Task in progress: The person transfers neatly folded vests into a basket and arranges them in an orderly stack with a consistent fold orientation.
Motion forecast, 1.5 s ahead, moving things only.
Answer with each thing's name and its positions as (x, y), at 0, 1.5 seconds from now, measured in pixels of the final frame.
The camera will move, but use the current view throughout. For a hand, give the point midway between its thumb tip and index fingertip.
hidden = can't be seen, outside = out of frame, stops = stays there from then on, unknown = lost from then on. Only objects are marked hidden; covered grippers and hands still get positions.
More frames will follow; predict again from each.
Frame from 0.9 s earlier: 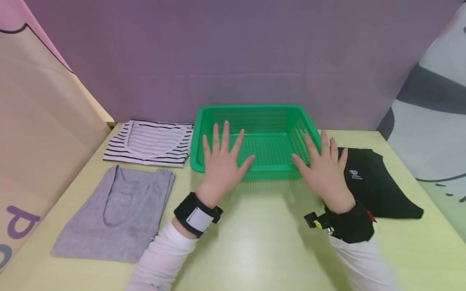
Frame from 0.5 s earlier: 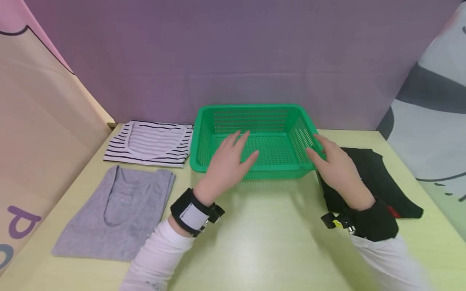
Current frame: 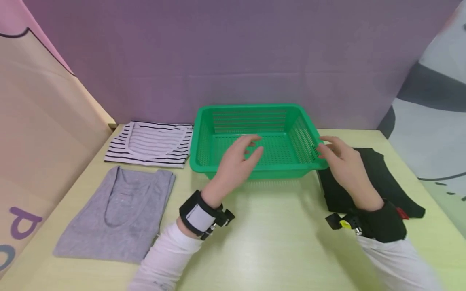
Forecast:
left hand: (263, 143) (314, 176)
right hand: (320, 140) (341, 161)

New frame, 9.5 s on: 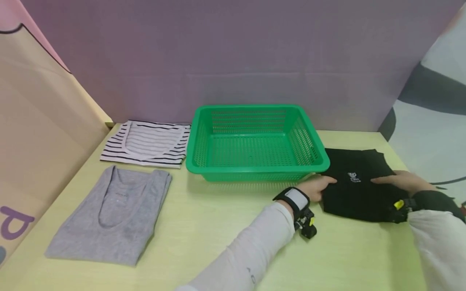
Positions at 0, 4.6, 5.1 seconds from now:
black folded vest: (358, 184) (375, 182) (375, 180)
left hand: (341, 183) (357, 171) (364, 163)

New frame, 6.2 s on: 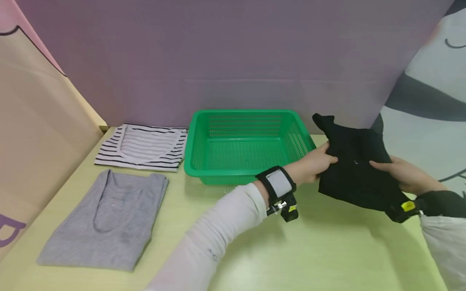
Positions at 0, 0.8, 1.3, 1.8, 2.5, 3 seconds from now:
black folded vest: (355, 167) (341, 161) (330, 157) (319, 154) (302, 150) (293, 147)
left hand: (338, 148) (319, 141) (305, 137) (292, 136) (276, 134) (267, 132)

